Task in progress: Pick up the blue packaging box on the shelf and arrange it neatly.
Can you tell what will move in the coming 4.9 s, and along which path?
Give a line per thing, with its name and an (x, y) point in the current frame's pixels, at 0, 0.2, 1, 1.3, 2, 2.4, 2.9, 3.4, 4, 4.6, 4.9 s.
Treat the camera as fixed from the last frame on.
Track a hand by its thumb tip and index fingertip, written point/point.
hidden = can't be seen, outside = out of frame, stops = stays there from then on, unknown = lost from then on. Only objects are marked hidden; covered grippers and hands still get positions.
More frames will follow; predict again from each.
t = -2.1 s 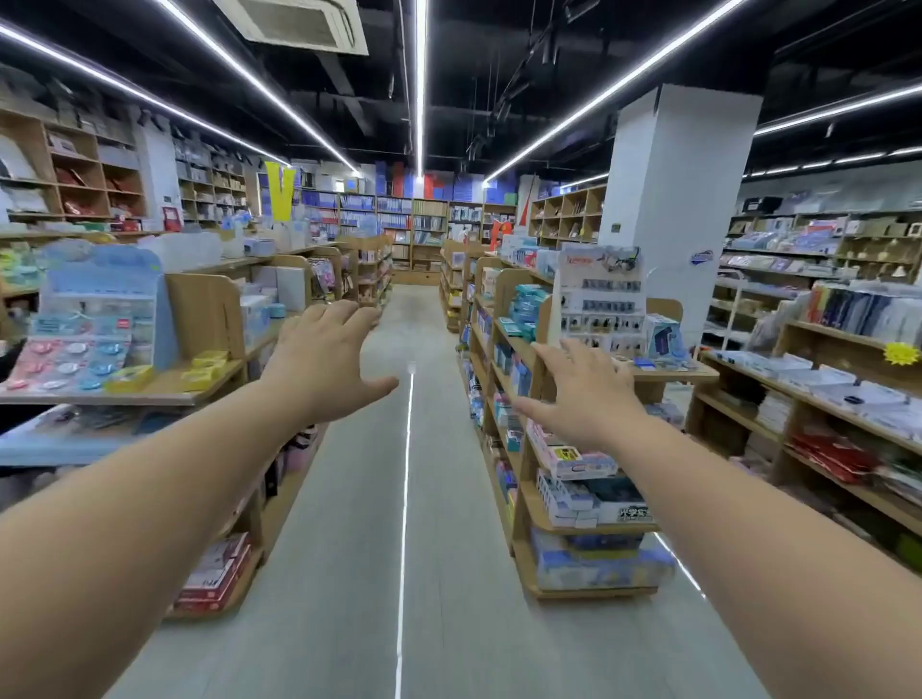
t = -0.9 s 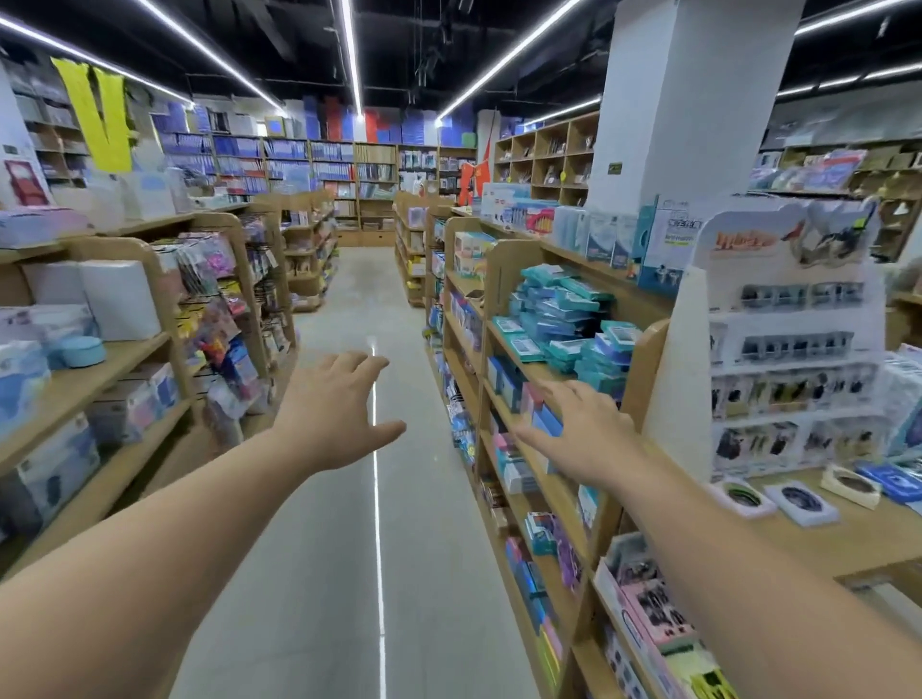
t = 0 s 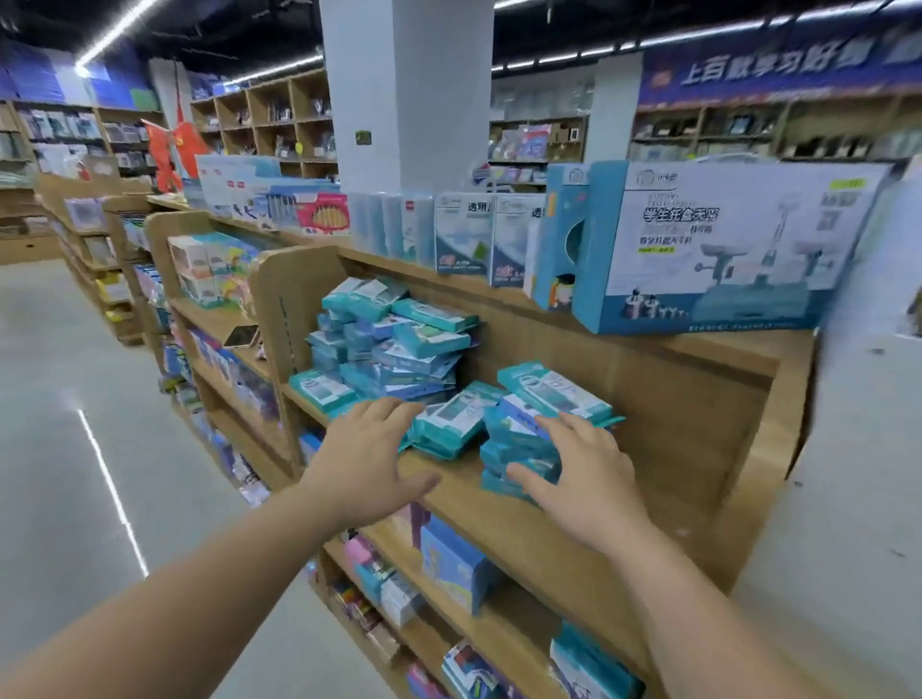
teal and white geometry kit box: (558, 395) (558, 395) (557, 395) (556, 384) (595, 461) (645, 454) (684, 457) (688, 452) stops
blue and white box with red squares: hidden (533, 396) (533, 396) (533, 396) (533, 396) (533, 396) (533, 396) (533, 396) (533, 396) (564, 403) (602, 410)
left hand: (446, 466)/(425, 395) (492, 419)/(477, 363) (519, 395)/(551, 363) (509, 390)/(543, 362) (604, 421)/(624, 401) (643, 418)/(643, 415) (680, 421)/(681, 415) (679, 409)/(679, 401) (599, 388)/(609, 385) (525, 446)/(535, 387) (536, 436)/(542, 400)
right hand: (510, 458)/(538, 412) (533, 423)/(564, 396) (572, 412)/(598, 402) (581, 398)/(614, 385) (640, 442)/(647, 434) (628, 478)/(670, 459) (639, 483)/(687, 467) (641, 469)/(688, 455) (621, 442)/(631, 442) (580, 420)/(594, 424) (626, 425)/(642, 426)

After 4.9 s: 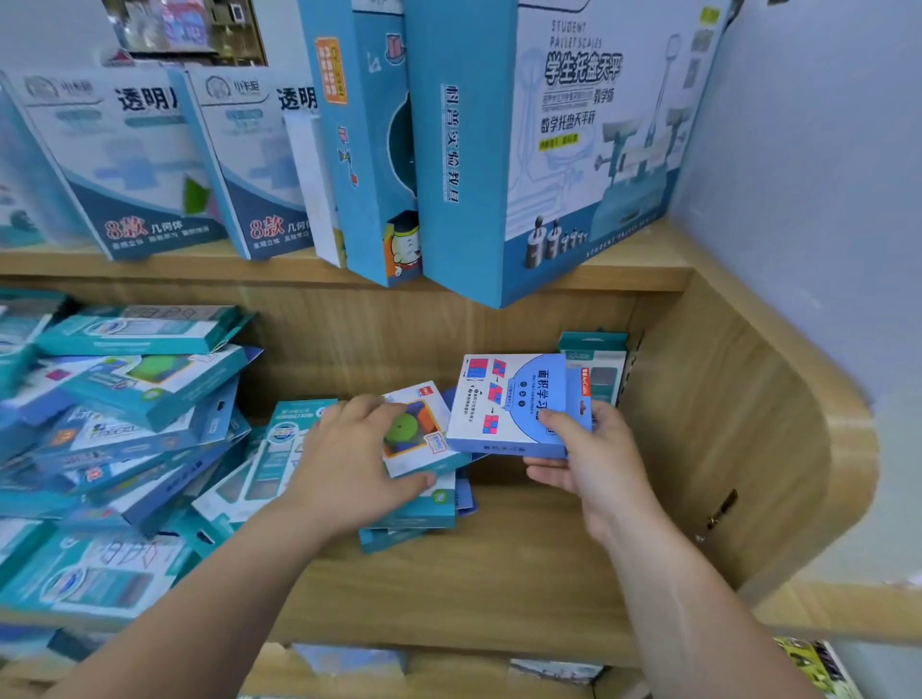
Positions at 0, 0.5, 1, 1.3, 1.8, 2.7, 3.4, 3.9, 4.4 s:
blue and white box with red squares: (516, 405) (482, 404) (381, 415) (390, 423) (417, 401) stops
box with green circle picture: (415, 432) (386, 440) (243, 470) (274, 440) (365, 414) (355, 416) stops
teal and white geometry kit box: (285, 451) (285, 451) (285, 451) (285, 451) (285, 451) (180, 523) (477, 482) (553, 433) (582, 415)
left hand: (436, 477)/(408, 407) (407, 485)/(385, 394) (276, 527)/(219, 425) (310, 489)/(250, 394) (350, 397)/(318, 380) (179, 547)/(147, 469) (453, 452)/(476, 350) (546, 384)/(544, 376) (561, 384)/(569, 351)
right hand: (542, 406)/(555, 396) (519, 398)/(525, 390) (413, 398)/(417, 402) (424, 411)/(440, 403) (436, 404)/(455, 379) (393, 418)/(408, 385) (478, 464)/(472, 422) (571, 418)/(582, 391) (544, 464)/(581, 412)

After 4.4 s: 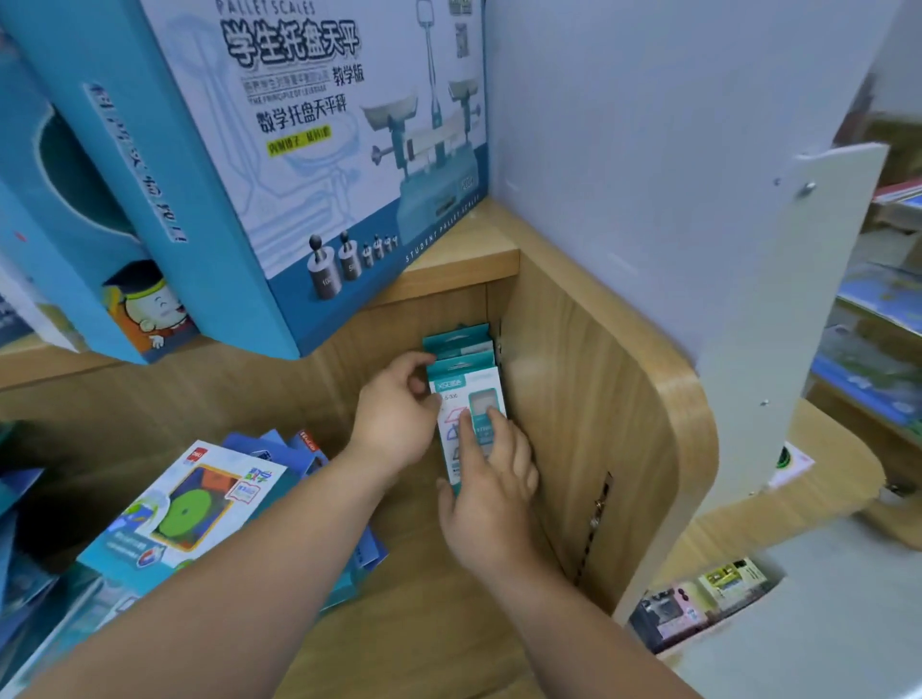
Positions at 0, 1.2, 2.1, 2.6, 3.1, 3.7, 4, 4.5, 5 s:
teal and white geometry kit box: outside outside outside outside outside outside outside outside (194, 612)
teal and white geometry kit box: outside outside outside outside outside outside outside (125, 511) (454, 542)
left hand: (434, 394)/(434, 357) (337, 442)/(328, 426) outside outside outside outside outside outside outside/(207, 598)
right hand: (440, 483)/(464, 416) (395, 458)/(388, 427) outside outside outside outside outside (91, 449)/(117, 433) (440, 459)/(451, 446)

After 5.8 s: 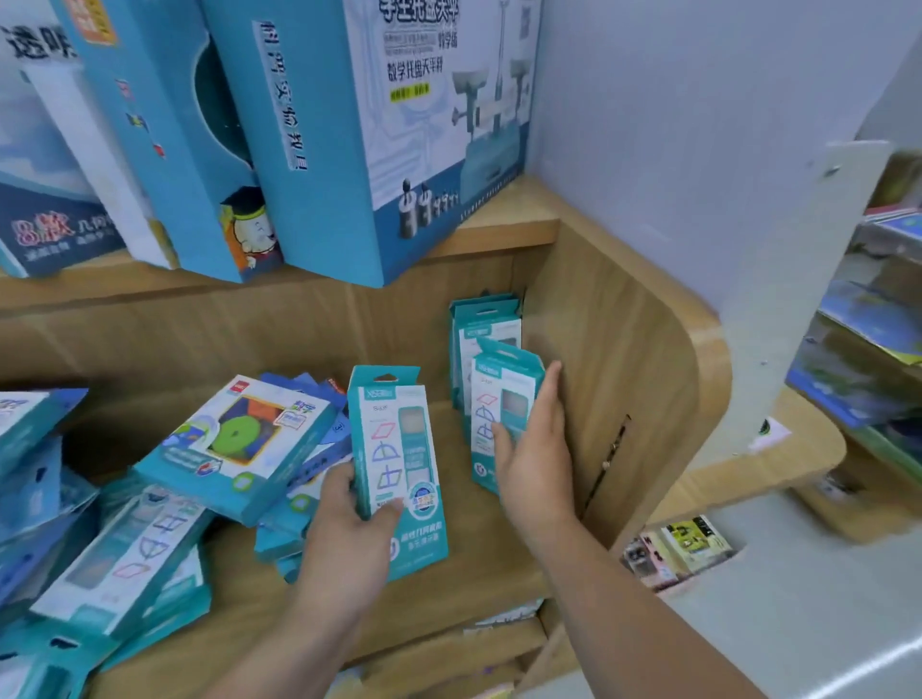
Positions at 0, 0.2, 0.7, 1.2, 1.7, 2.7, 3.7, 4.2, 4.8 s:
teal and white geometry kit box: (398, 468) (397, 462) (397, 463) (395, 466) (448, 427) (497, 397) stops
teal and white geometry kit box: (504, 415) (504, 406) (504, 400) (484, 379) (503, 375) (492, 327) stops
left hand: (399, 497)/(386, 470) (393, 489)/(383, 464) (393, 497)/(384, 468) (391, 498)/(382, 468) (441, 459)/(435, 428) (475, 377)/(445, 346) (443, 420)/(437, 382) outside outside
right hand: (498, 421)/(557, 360) (498, 449)/(537, 388) (485, 462)/(513, 392) (468, 458)/(453, 388) (512, 428)/(507, 389) (499, 442)/(504, 378) (486, 431)/(482, 387) (93, 643)/(102, 599) outside

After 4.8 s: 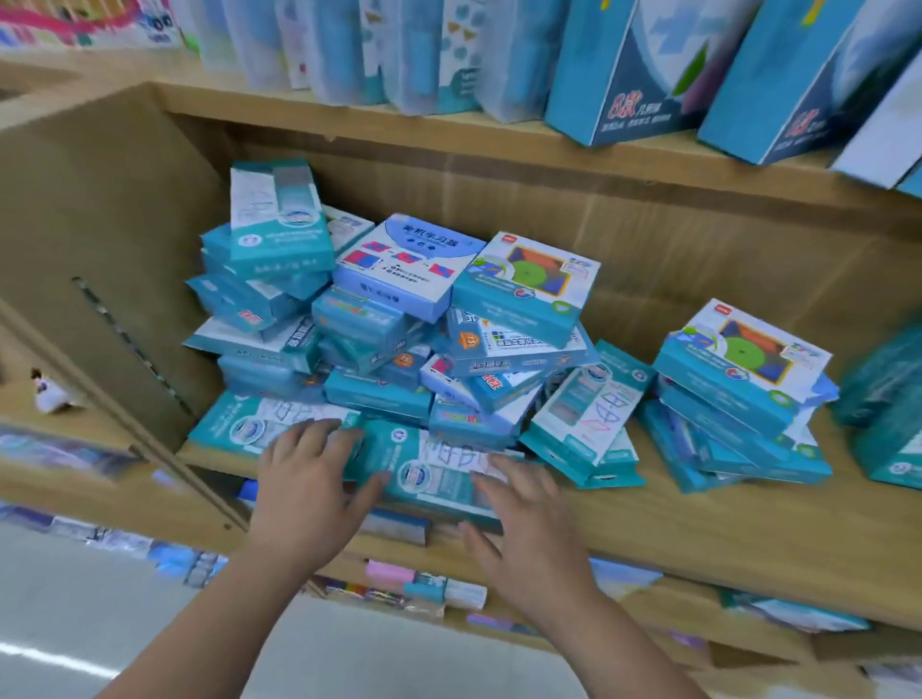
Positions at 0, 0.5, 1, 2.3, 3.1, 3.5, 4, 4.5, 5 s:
teal and white geometry kit box: (271, 428) (271, 428) (284, 451) (451, 577) (880, 614) outside outside outside outside
teal and white geometry kit box: (439, 468) (439, 468) (452, 487) (622, 611) outside outside outside outside outside
left hand: (383, 473)/(351, 446) (332, 486)/(332, 474) (293, 507)/(321, 428) (514, 580)/(467, 517) (903, 578)/(903, 545) outside outside outside outside
right hand: (463, 523)/(472, 483) (464, 523)/(483, 492) (485, 524)/(486, 573) (653, 614)/(647, 624) outside outside outside outside outside

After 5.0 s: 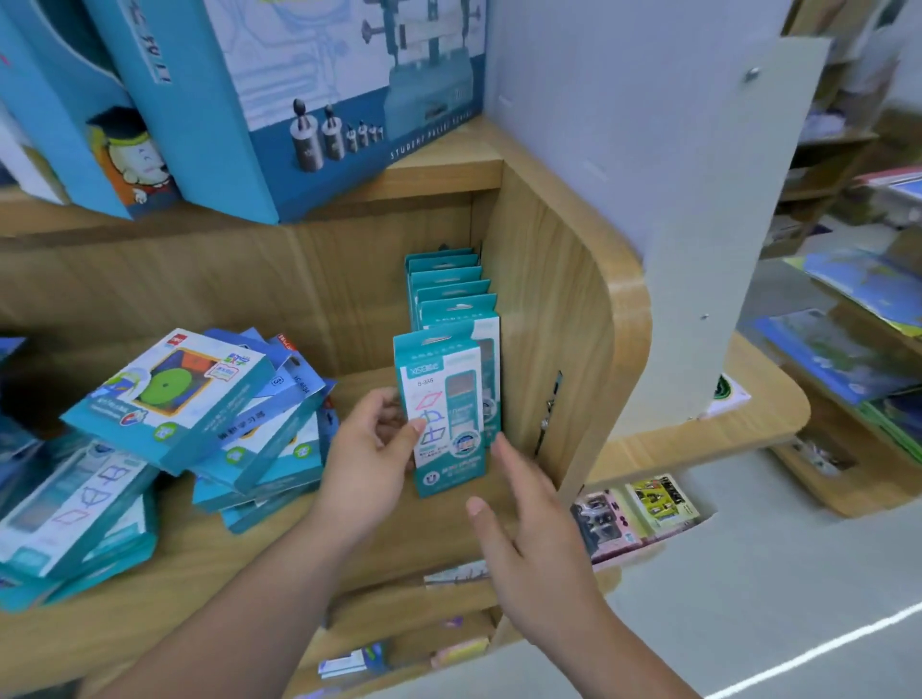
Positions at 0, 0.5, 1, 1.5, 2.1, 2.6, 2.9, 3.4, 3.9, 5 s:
teal and white geometry kit box: (444, 408) (465, 392) (480, 392) stops
teal and white geometry kit box: (69, 504) (69, 504) (69, 504) (69, 504) (90, 501) (6, 601) outside outside outside outside
teal and white geometry kit box: (115, 540) (115, 540) (115, 540) (115, 540) (115, 540) (115, 540) (115, 540) (115, 540) (87, 502) (219, 607)
left hand: (418, 420)/(419, 402) (448, 390)/(425, 368) (327, 463)/(323, 442) (75, 577)/(23, 535) (59, 595)/(39, 544) outside outside outside outside outside
right hand: (472, 496)/(489, 427) (566, 485)/(536, 441) (411, 520)/(390, 478) (151, 592)/(163, 550) (59, 572)/(99, 519) outside/(35, 530) outside outside (51, 527)/(131, 476) (240, 587)/(251, 564)

